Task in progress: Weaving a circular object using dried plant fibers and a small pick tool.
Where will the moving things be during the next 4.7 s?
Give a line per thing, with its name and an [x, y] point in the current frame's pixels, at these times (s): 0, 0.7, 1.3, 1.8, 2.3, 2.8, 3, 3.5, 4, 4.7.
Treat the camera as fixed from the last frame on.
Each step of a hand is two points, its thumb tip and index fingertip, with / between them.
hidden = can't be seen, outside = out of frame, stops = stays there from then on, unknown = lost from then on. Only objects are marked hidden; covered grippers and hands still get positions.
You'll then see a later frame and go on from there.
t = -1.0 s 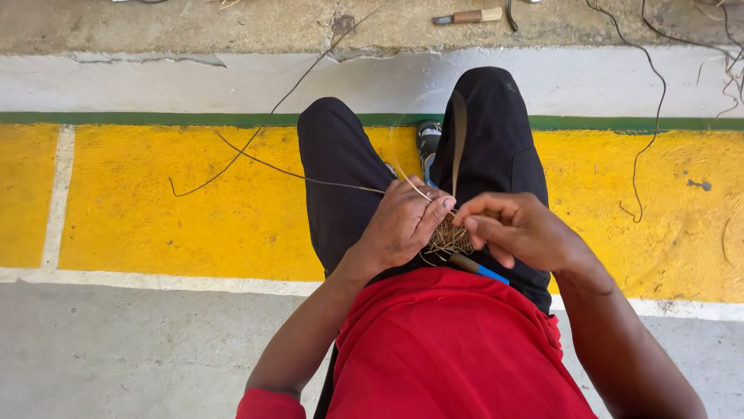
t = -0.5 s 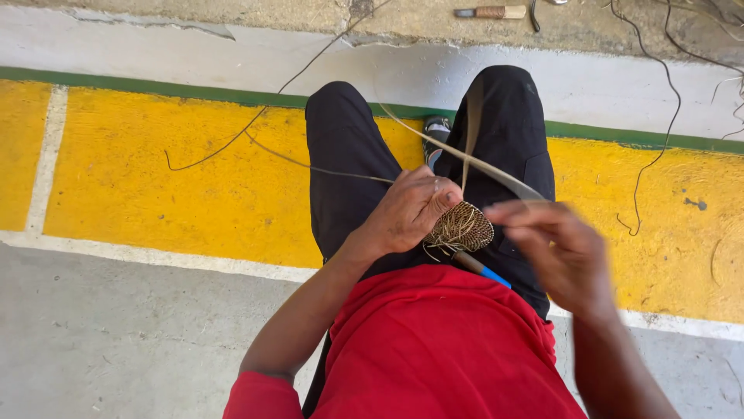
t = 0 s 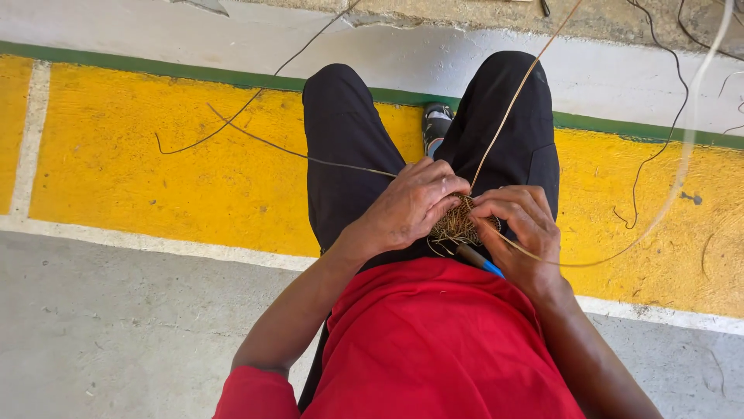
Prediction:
round woven fiber piece: [455, 221] [455, 222] [456, 226] [474, 240] [472, 242] [472, 232] [471, 233] [467, 234] [455, 222] [453, 212]
long pale fiber strand: [634, 244] [632, 246] [549, 332] [478, 197] [469, 182] [546, 211] [535, 244] [557, 225] [506, 259] [513, 237]
left hand: [457, 205]/[468, 189] [458, 208]/[469, 191] [459, 212]/[474, 194] [458, 242]/[459, 235] [462, 243]/[460, 233] [462, 222]/[471, 213] [467, 226]/[469, 215] [460, 216]/[464, 209] [457, 202]/[459, 194] [452, 177]/[453, 173]
right hand: [474, 218]/[479, 212] [476, 220]/[480, 213] [473, 219]/[481, 212] [489, 212]/[485, 204] [487, 156]/[485, 156] [483, 211]/[479, 202] [489, 200]/[488, 190] [525, 205]/[536, 167] [472, 226]/[485, 210] [536, 191]/[533, 181]

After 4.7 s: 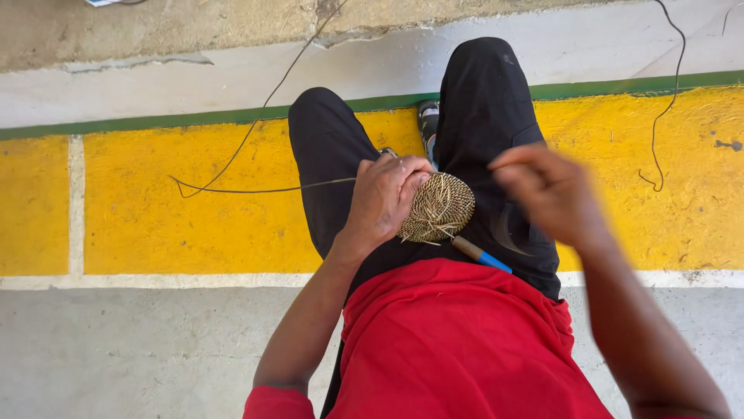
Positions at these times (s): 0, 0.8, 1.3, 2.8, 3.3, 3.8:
long pale fiber strand: [502, 221] [413, 148] [410, 159] [484, 116] [457, 167] [455, 171]
left hand: [429, 174]/[431, 170] [444, 188]/[440, 186] [441, 179]/[450, 168] [435, 181]/[439, 175] [438, 192]/[443, 183] [442, 195]/[441, 190]
right hand: [516, 172]/[512, 163] [454, 190]/[459, 184] [462, 192]/[457, 188] [479, 194]/[479, 188] [460, 207]/[464, 201] [457, 204]/[461, 197]

